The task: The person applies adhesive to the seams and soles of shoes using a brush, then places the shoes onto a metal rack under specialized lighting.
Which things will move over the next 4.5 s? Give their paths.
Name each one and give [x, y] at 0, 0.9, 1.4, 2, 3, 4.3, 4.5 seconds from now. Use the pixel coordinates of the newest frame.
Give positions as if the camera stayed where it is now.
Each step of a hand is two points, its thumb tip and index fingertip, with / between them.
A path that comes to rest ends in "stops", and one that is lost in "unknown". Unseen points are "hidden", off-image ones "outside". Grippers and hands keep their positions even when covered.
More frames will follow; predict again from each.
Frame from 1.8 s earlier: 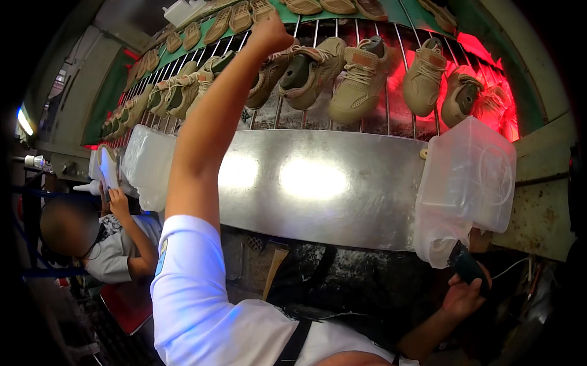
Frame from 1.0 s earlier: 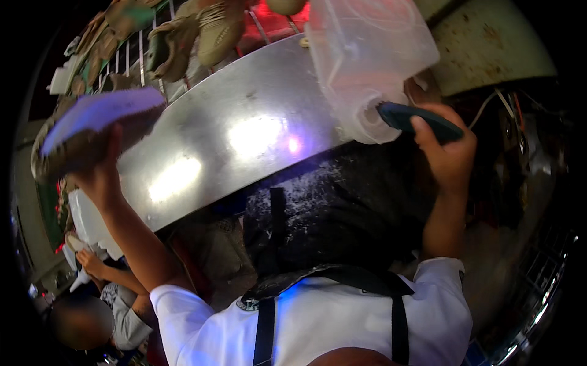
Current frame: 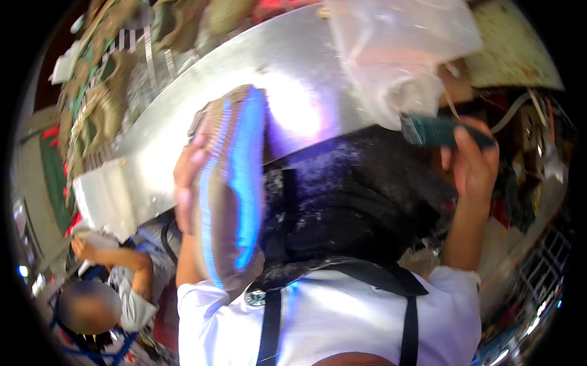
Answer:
dark green glue brush: [445, 133] [307, 137] [315, 126] [319, 88] [330, 218] [371, 268] [370, 279]
tan shoe with pink mesh: [229, 183] [239, 173] [244, 174] [249, 172] [250, 180] [271, 188] [273, 185]
left hand: [157, 203]/[186, 145] [254, 209]/[227, 224] [261, 208]/[232, 233] [261, 213]/[245, 233] [254, 215]/[255, 222] [259, 165]/[257, 154] [258, 161]/[254, 137]
right hand: [461, 129]/[454, 121] [309, 153]/[305, 127] [318, 137]/[313, 121] [310, 101]/[308, 81] [331, 228]/[332, 203] [372, 282]/[372, 252] [373, 282]/[381, 262]

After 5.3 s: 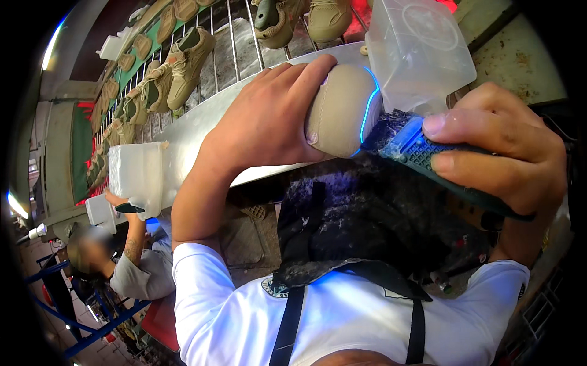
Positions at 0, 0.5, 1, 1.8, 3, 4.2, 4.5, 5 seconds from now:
dark green glue brush: [445, 165] [352, 149] [370, 88] [350, 126] [454, 135] [393, 204] [399, 150] [388, 197]
tan shoe with pink mesh: [341, 110] [290, 93] [290, 90] [285, 97] [245, 98] [309, 150] [311, 152] [306, 148]
left hand: [323, 143]/[333, 61] [291, 154]/[297, 61] [278, 149]/[295, 79] [283, 131]/[296, 38] [271, 157]/[252, 107] [282, 147]/[290, 92] [291, 154]/[292, 86] [290, 140]/[288, 80]
right hand: [461, 192]/[461, 153] [364, 158]/[355, 131] [396, 101]/[364, 63] [360, 137]/[344, 113] [453, 131]/[454, 122] [411, 209]/[397, 166] [408, 167]/[404, 133] [390, 211]/[390, 183]

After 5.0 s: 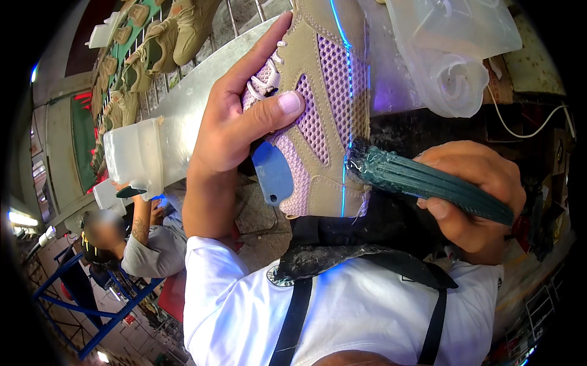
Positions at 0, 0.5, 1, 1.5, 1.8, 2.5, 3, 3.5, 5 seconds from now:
dark green glue brush: [429, 183] [434, 193] [455, 186] [475, 126] [494, 96] [460, 124] [468, 113] [506, 131] [497, 145]
tan shoe with pink mesh: [319, 110] [311, 110] [307, 110] [298, 92] [285, 77] [287, 143] [285, 160] [196, 51] hidden
left hand: [295, 101]/[289, 24] [279, 84]/[280, 32] [265, 54]/[287, 42] [236, 57]/[275, 52] [223, 82]/[281, 73] [282, 165]/[336, 170] [284, 169]/[332, 172] [222, 82]/[216, 55] [166, 37]/[151, 26]
right hand: [430, 202]/[433, 165] [438, 219]/[435, 169] [474, 210]/[464, 157] [484, 137]/[459, 102] [481, 70]/[450, 42] [458, 148]/[437, 127] [485, 134]/[467, 119] [533, 158]/[516, 134] [509, 162]/[510, 145]

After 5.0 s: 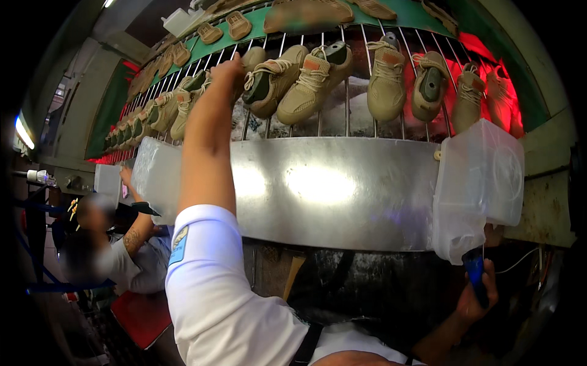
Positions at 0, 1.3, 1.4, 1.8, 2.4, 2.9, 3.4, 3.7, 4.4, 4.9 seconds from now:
dark green glue brush: [475, 276] [470, 251] [470, 262] [391, 220] [395, 242] [407, 229] [419, 212] [403, 234] [392, 292] [404, 307]
tan shoe with pink mesh: [248, 66] [315, 216] [335, 243] [338, 246] [339, 243] [338, 241] [341, 240] [342, 241] [346, 248] [355, 253]
left hand: [242, 75]/[233, 53] [344, 232]/[336, 181] [354, 252]/[338, 200] [345, 269]/[322, 270] [347, 257]/[319, 272] [340, 265]/[325, 276] [340, 262]/[330, 278] [335, 279]/[327, 276] [341, 263]/[339, 279] [348, 267]/[355, 275]
right hand: [480, 288]/[485, 277] [482, 249]/[480, 244] [480, 261]/[478, 254] [406, 241]/[394, 228] [393, 252]/[397, 234] [404, 235]/[405, 222] [409, 216]/[415, 203] [402, 238]/[406, 222] [388, 301]/[393, 284] [404, 313]/[406, 295]

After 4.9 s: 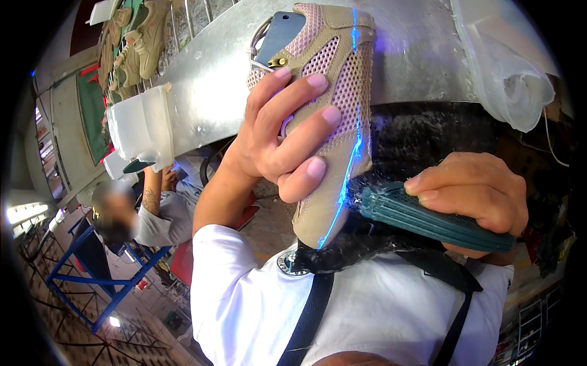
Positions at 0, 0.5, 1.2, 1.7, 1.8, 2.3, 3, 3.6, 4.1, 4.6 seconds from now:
dark green glue brush: [429, 220] [443, 146] [477, 208] [459, 284] [459, 293] [521, 308] hidden hidden [490, 110] [461, 90]
tan shoe with pink mesh: [328, 119] [341, 130] [354, 133] [359, 133] [362, 128] [405, 99] [357, 24] [328, 3] [336, 1] [327, 3]
left hand: [334, 144]/[325, 158] [339, 117]/[326, 114] [339, 118]/[347, 119] [343, 107]/[351, 83] [343, 100]/[352, 67] [380, 97]/outside [350, 128]/outside [306, 99]/outside [321, 84]/outside [327, 59]/outside
right hand: [429, 234]/[433, 193] [464, 188]/[455, 142] [476, 228]/[478, 189] [457, 313]/[471, 262] [453, 323]/[474, 271] [511, 320]/[540, 288] unknown

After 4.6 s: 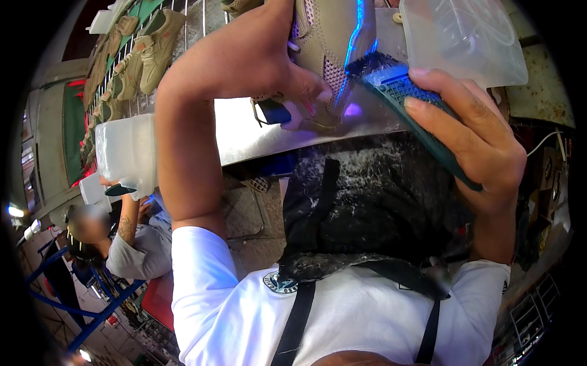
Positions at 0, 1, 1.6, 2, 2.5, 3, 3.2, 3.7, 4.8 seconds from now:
dark green glue brush: [415, 112] [480, 133] [479, 132] [438, 88] [476, 133] [440, 196] [442, 204] [454, 220] [515, 159]
tan shoe with pink mesh: [328, 55] [282, 51] [279, 70] [351, 125] [349, 128] [344, 130] [347, 125] [342, 124] [322, 88]
left hand: [324, 96]/outside [320, 129]/[259, 47] [282, 107]/[224, 41] [321, 121]/[320, 57] [328, 137]/[324, 56] [323, 122]/[320, 48] [330, 111]/[322, 43] [326, 86]/[322, 45] [263, 81]/[314, 84]
right hand: [423, 133]/[411, 100] [486, 131]/[489, 121] [493, 134]/[489, 129] [470, 127]/[449, 102] [477, 167]/[478, 131] [442, 212]/[444, 176] [442, 227]/[447, 189] [454, 243]/[454, 203] [510, 199]/[505, 181]

